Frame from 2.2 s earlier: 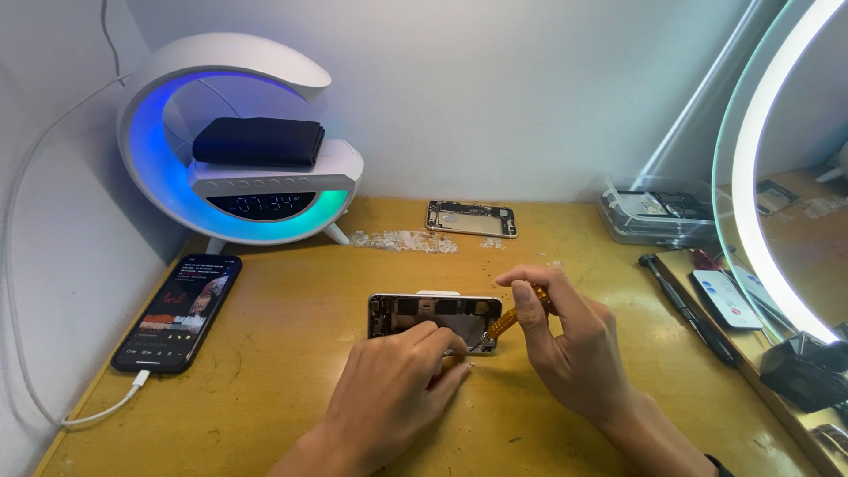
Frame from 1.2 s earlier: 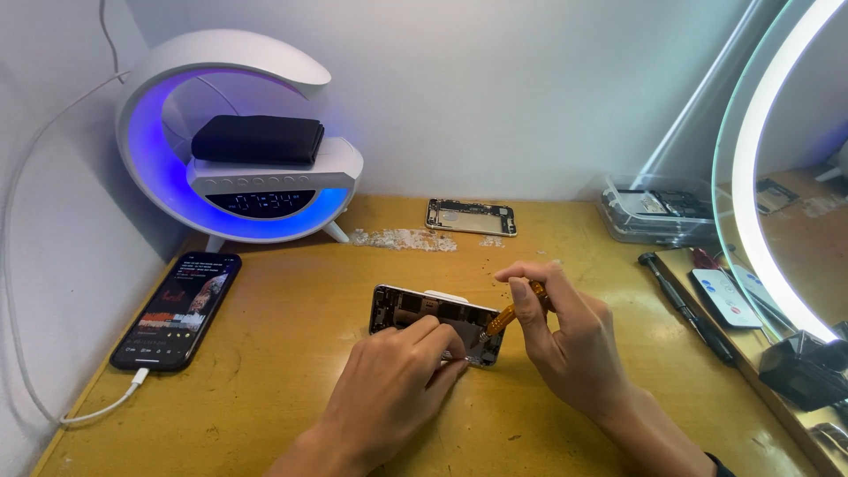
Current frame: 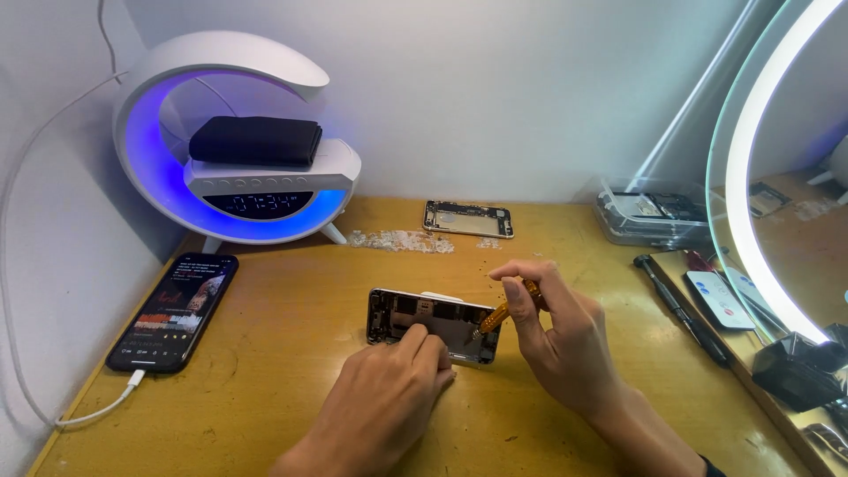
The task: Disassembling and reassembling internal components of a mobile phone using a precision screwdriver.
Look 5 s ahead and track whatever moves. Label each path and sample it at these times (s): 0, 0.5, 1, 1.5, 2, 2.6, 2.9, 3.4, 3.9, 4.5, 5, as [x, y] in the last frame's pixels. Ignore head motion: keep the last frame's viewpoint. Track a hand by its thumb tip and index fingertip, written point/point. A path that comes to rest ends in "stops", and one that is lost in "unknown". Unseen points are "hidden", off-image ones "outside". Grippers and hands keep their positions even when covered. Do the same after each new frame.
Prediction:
gold precision screwdriver: [502, 313] [500, 316] [499, 310] [485, 308] [455, 314] [453, 313] [453, 312] [440, 309] stops
left hand: [456, 376]/[431, 372] [328, 315]/[313, 322] [371, 297]/[368, 274] [414, 317]/[417, 314] [425, 329]/[435, 313] [425, 324]/[436, 307] [424, 323]/[435, 307] [426, 324]/[426, 301] [418, 322]/[412, 289] [404, 321]/[403, 287] [406, 319]/[405, 290]
right hand: [508, 290]/[495, 281] [505, 292]/[492, 284] [503, 286]/[490, 278] [489, 281]/[474, 273] [452, 288]/[439, 275] [451, 285]/[439, 271] [451, 286]/[439, 273] [436, 286]/[416, 233] [434, 288]/[424, 248] [432, 286]/[413, 250] [424, 293]/[416, 245]

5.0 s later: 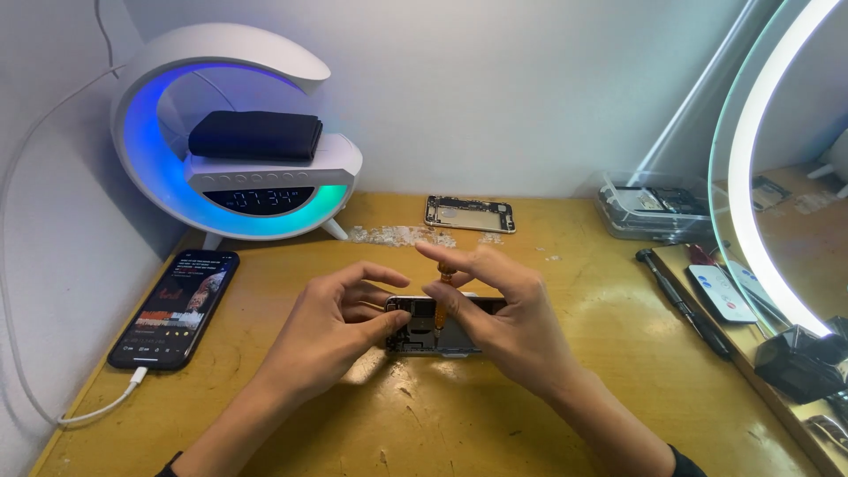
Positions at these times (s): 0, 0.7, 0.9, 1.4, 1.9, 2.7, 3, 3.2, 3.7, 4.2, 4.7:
opened phone chassis with circuit board: [444, 326] [444, 325] [443, 325] [446, 326] [434, 293] [428, 275] stops
gold precision screwdriver: [441, 305] [442, 297] [442, 300] [445, 299] [424, 267] [425, 243] [432, 238] [435, 235] [432, 221] [405, 243] [405, 244]
small white phone stand: [454, 354] [454, 354] [454, 354] [454, 354] [440, 319] [434, 301] stops
left hand: [410, 316]/[409, 287] [409, 318]/[411, 291] [409, 318]/[411, 293] [413, 319]/[414, 292] [402, 292]/[407, 259] [399, 275]/[390, 229] [412, 295]/[406, 286] [407, 297]/[403, 292] [419, 329]/[406, 324] [374, 270]/[364, 241] [381, 276]/[385, 258]
right hand: [428, 291]/[421, 242] [435, 287]/[433, 228] [424, 296]/[424, 255] [449, 284]/[431, 248] [415, 252]/[408, 208] [423, 237]/[419, 191] [435, 225]/[443, 188] [441, 220]/[449, 187] [430, 208]/[442, 178] [398, 235]/[395, 197] [401, 234]/[397, 199]

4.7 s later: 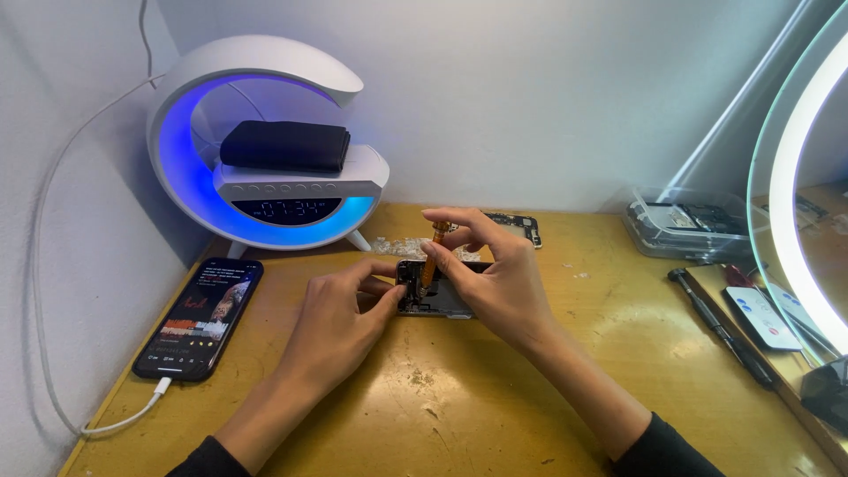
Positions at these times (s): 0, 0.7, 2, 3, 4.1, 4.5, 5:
opened phone chassis with circuit board: [448, 289] [445, 290] [446, 290] [453, 290] [456, 290] [434, 251] [417, 253]
gold precision screwdriver: [432, 258] [419, 260] [420, 259] [459, 228] [552, 234] [517, 221] [590, 212]
small white phone stand: [458, 315] [458, 315] [458, 315] [458, 315] [458, 315] [458, 315] [543, 248]
left hand: [405, 289]/[409, 271] [403, 289]/[408, 272] [402, 290]/[411, 275] [438, 332]/[427, 331] [412, 287]/[398, 260] [377, 254]/[377, 250] [367, 248]/[369, 244]
right hand: [428, 247]/[425, 212] [411, 246]/[407, 208] [407, 249]/[406, 201] [457, 212]/[461, 179] [553, 194]/[541, 169] [503, 270]/[489, 238] [550, 260]/[550, 231]

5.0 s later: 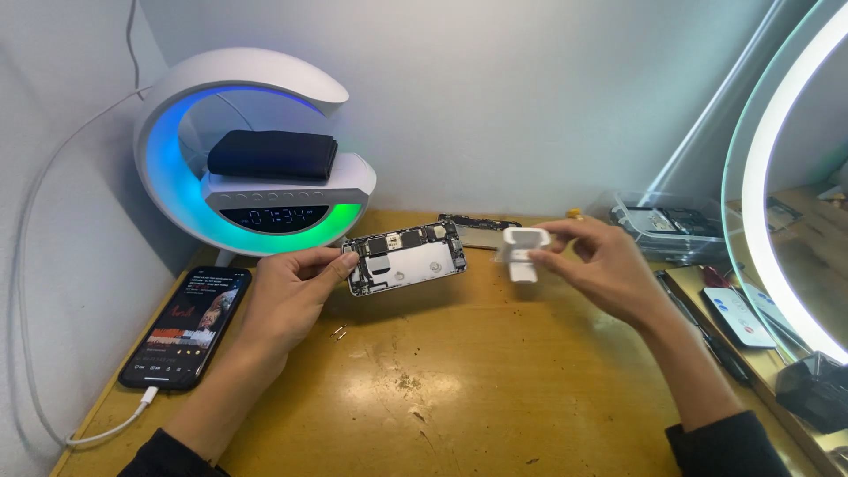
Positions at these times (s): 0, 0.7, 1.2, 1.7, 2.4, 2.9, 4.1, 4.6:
opened phone chassis with circuit board: [404, 258] [428, 294] [427, 298] [435, 298] stops
gold precision screwdriver: [571, 216] [704, 215] [429, 257] [408, 263] stops
small white phone stand: [523, 252] [618, 274] stops
left hand: [354, 254]/[357, 250] [384, 277]/[381, 276] [388, 293]/[395, 270] [392, 291]/[393, 277] [392, 301]/[395, 277] stops
right hand: [534, 263]/[534, 235] [648, 242]/[649, 202] [412, 262]/[421, 200] [383, 277]/[397, 226] stops

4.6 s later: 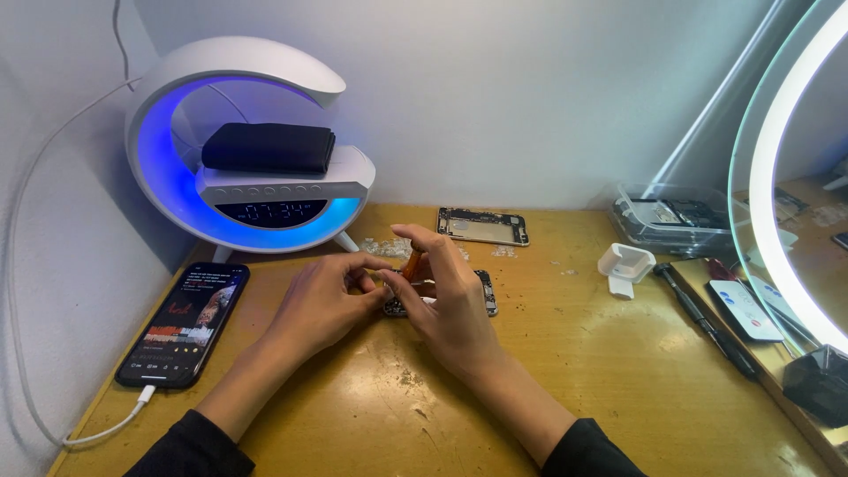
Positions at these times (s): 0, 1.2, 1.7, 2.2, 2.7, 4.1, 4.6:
gold precision screwdriver: [411, 264] [404, 265] [400, 269] [406, 262] [420, 246] [400, 263] [395, 268]
left hand: [391, 296]/[391, 270] [392, 298]/[397, 270] [393, 297]/[398, 272] [393, 293]/[394, 267] [394, 313]/[396, 301] [389, 291]/[390, 274] [388, 295]/[383, 287]
right hand: [387, 274]/[397, 223] [395, 275]/[391, 219] [389, 279]/[391, 224] [403, 273]/[399, 214] [404, 264]/[433, 194] [385, 278]/[393, 218] [384, 280]/[382, 227]

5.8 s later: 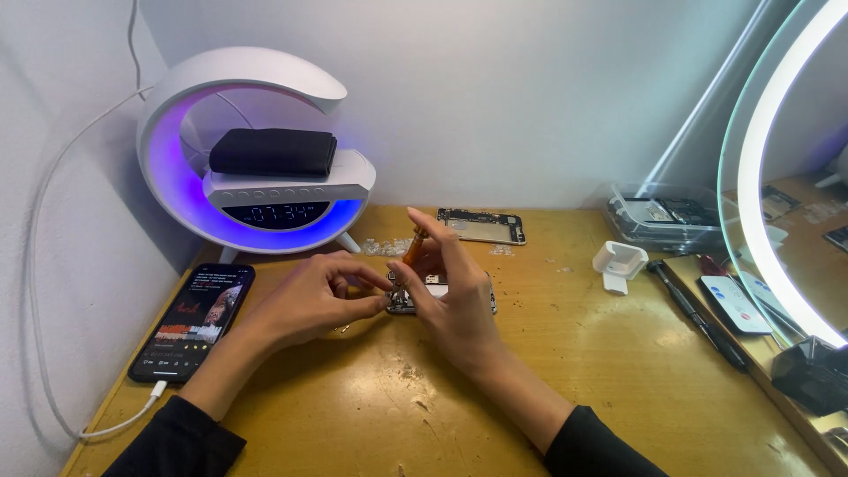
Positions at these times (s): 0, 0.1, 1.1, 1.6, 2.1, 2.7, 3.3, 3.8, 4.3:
left hand: [383, 307]/[392, 288] [383, 308]/[389, 297] [375, 311]/[377, 301] [380, 296]/[382, 291] [378, 291]/[387, 281] [381, 289]/[392, 280] [388, 304]/[391, 295] [375, 310]/[378, 299] [379, 294]/[382, 291]
right hand: [394, 263]/[413, 207] [397, 261]/[421, 205] [395, 263]/[408, 210] [388, 270]/[396, 215] [395, 268]/[388, 214] [396, 269]/[390, 215] [400, 262]/[423, 201] [394, 266]/[409, 209] [391, 267]/[406, 209]

